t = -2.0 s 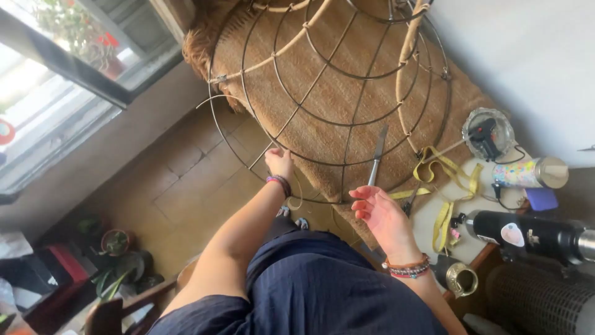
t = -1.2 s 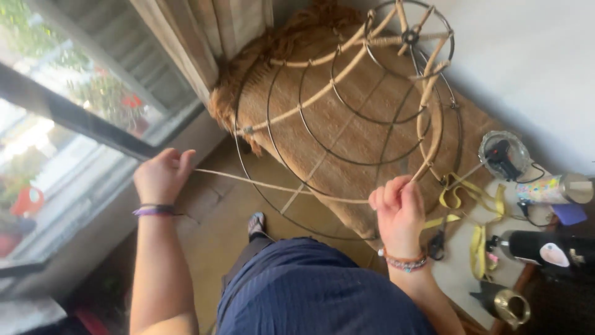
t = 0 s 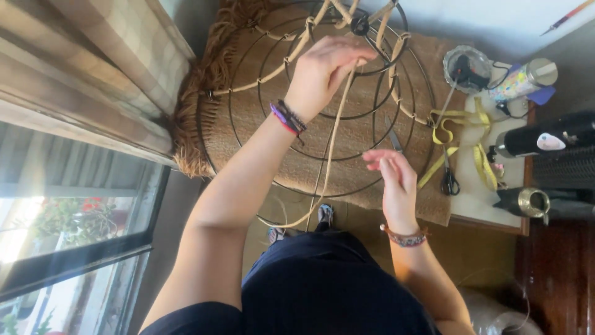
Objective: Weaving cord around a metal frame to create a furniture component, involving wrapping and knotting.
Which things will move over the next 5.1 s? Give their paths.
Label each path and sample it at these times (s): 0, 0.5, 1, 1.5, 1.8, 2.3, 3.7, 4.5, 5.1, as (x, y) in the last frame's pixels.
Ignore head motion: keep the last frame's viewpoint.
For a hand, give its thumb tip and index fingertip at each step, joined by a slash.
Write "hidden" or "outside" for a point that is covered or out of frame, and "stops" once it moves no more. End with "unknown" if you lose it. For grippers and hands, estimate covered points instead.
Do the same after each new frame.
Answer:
long tan weaving cord: (329, 163) (357, 139) (359, 139) (349, 139) (348, 140) (327, 149) (317, 153) (317, 153) (292, 165)
left hand: (359, 59)/(372, 56) (368, 60)/(373, 59) (373, 63)/(375, 61) (368, 66)/(374, 64) (366, 75)/(377, 68) (334, 112)/(327, 109) (308, 115)/(313, 101) (306, 118)/(311, 106) (313, 98)/(315, 85)
right hand: (383, 159)/(370, 155) (370, 84)/(358, 86) (356, 82)/(354, 82) (355, 89)/(347, 85) (353, 85)/(345, 85) (352, 82)/(344, 65) (353, 81)/(349, 76) (353, 82)/(350, 80) (352, 85)/(344, 77)

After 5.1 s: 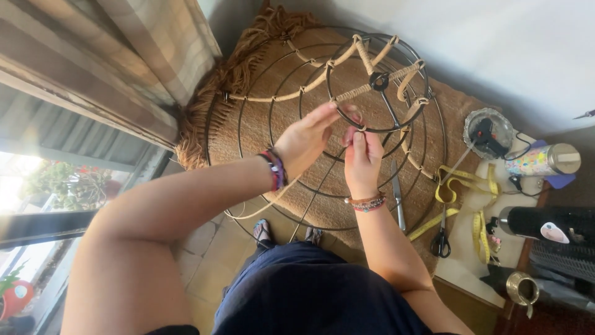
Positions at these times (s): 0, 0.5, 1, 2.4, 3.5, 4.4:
long tan weaving cord: (277, 197) (357, 131) (351, 160) (342, 188) (349, 205) (349, 209)
left hand: (314, 138)/(320, 124) (370, 117)/(354, 112) (362, 177)/(361, 177) (343, 156)/(330, 136) (373, 133)/(345, 147) (381, 140)/(351, 148)
right hand: (359, 133)/(352, 123) (356, 132)/(355, 116) (360, 144)/(364, 127) (359, 137)/(356, 135) (363, 132)/(362, 130) (363, 136)/(362, 134)

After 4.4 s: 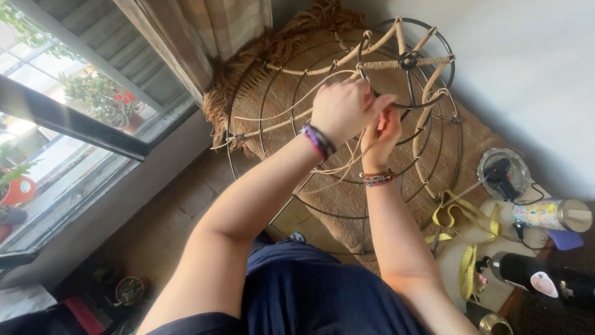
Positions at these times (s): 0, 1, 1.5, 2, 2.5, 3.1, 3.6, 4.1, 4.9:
long tan weaving cord: (344, 172) (345, 174) (325, 151) (334, 163) (322, 161) (341, 169) (338, 154) (329, 158) (324, 172)
left hand: (392, 102)/(362, 107) (387, 103)/(364, 105) (307, 177)/(304, 182) (376, 96)/(362, 97) (302, 188)/(294, 192) (382, 98)/(381, 93) (345, 144)/(340, 161) (365, 94)/(353, 105) (309, 158)/(304, 140)

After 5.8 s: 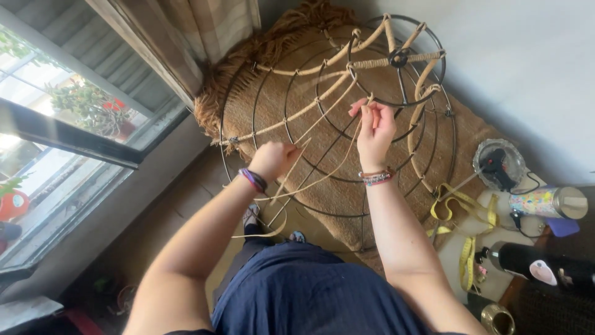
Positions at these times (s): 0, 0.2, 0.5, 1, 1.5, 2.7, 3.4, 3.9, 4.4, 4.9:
long tan weaving cord: (311, 181) (301, 187) (321, 178) (326, 177) (331, 136) (328, 175) (310, 152) (322, 160) (333, 160) (340, 159)
left hand: (301, 155)/(293, 160) (293, 160)/(307, 154) (364, 90)/(348, 104) (300, 152)/(282, 157) (328, 161)/(310, 157) (372, 94)/(376, 91) (364, 87)/(370, 88) (363, 91)/(370, 93) (344, 113)/(352, 112) (316, 130)/(316, 133)
right hand: (367, 106)/(367, 107) (368, 105)/(367, 106) (375, 107)/(373, 106) (369, 106)/(367, 108) (365, 103)/(362, 102) (362, 125)/(355, 127) (378, 88)/(372, 90) (374, 91)/(373, 89) (363, 119)/(361, 116) (363, 104)/(354, 97)

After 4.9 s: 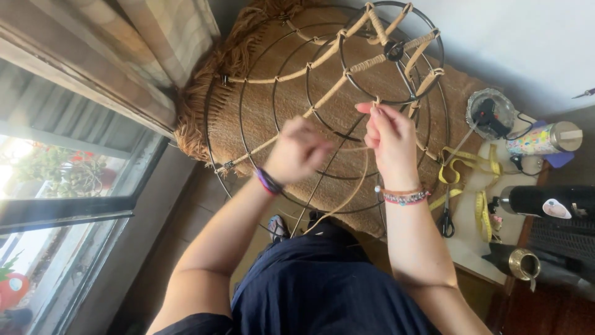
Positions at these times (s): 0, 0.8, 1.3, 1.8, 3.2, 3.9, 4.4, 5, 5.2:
long tan weaving cord: (363, 172) (352, 168) (360, 184) (359, 190) (370, 175) (363, 168) (341, 160) (349, 180) (345, 166)
left hand: (328, 148)/(327, 149) (341, 130)/(344, 125) (340, 128)/(350, 124) (338, 129)/(349, 121) (367, 94)/(379, 106) (358, 156)/(365, 163) (197, 157)/(205, 170) (305, 117)/(311, 112) (255, 144)/(249, 133)
right hand: (373, 110)/(360, 105) (371, 110)/(363, 106) (370, 111)/(363, 107) (371, 112)/(362, 109) (384, 87)/(402, 101) (375, 109)/(359, 99) (374, 110)/(361, 112) (373, 111)/(362, 115) (370, 114)/(359, 117)

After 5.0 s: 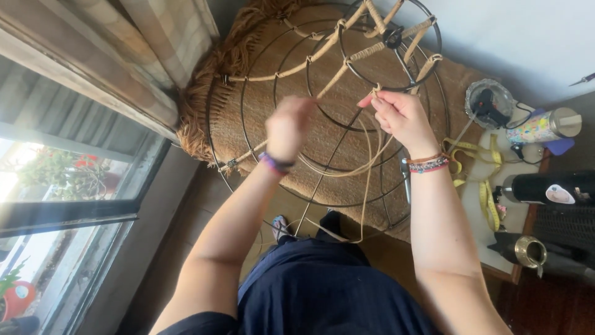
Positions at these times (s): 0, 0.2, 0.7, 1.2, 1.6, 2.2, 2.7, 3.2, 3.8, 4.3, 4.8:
long tan weaving cord: (353, 170) (349, 156) (364, 181) (361, 170) (363, 167) (356, 145) (338, 161) (358, 154) (358, 153) (329, 126) (340, 163)
left hand: (307, 111)/(313, 105) (259, 139)/(253, 129) (309, 115)/(320, 113) (375, 98)/(374, 89) (375, 71)/(378, 89) (348, 157)/(358, 161) (236, 177)/(239, 188) (367, 96)/(384, 80) (364, 89)/(372, 85) (361, 183)/(358, 180) (305, 153)/(303, 157)
right hand: (375, 100)/(364, 104) (372, 102)/(362, 106) (376, 99)/(365, 104) (408, 93)/(418, 90) (384, 82)/(401, 96) (383, 101)/(366, 95) (377, 104)/(371, 103) (393, 87)/(409, 85) (385, 89)/(402, 94) (364, 108)/(355, 96) (373, 104)/(362, 107)

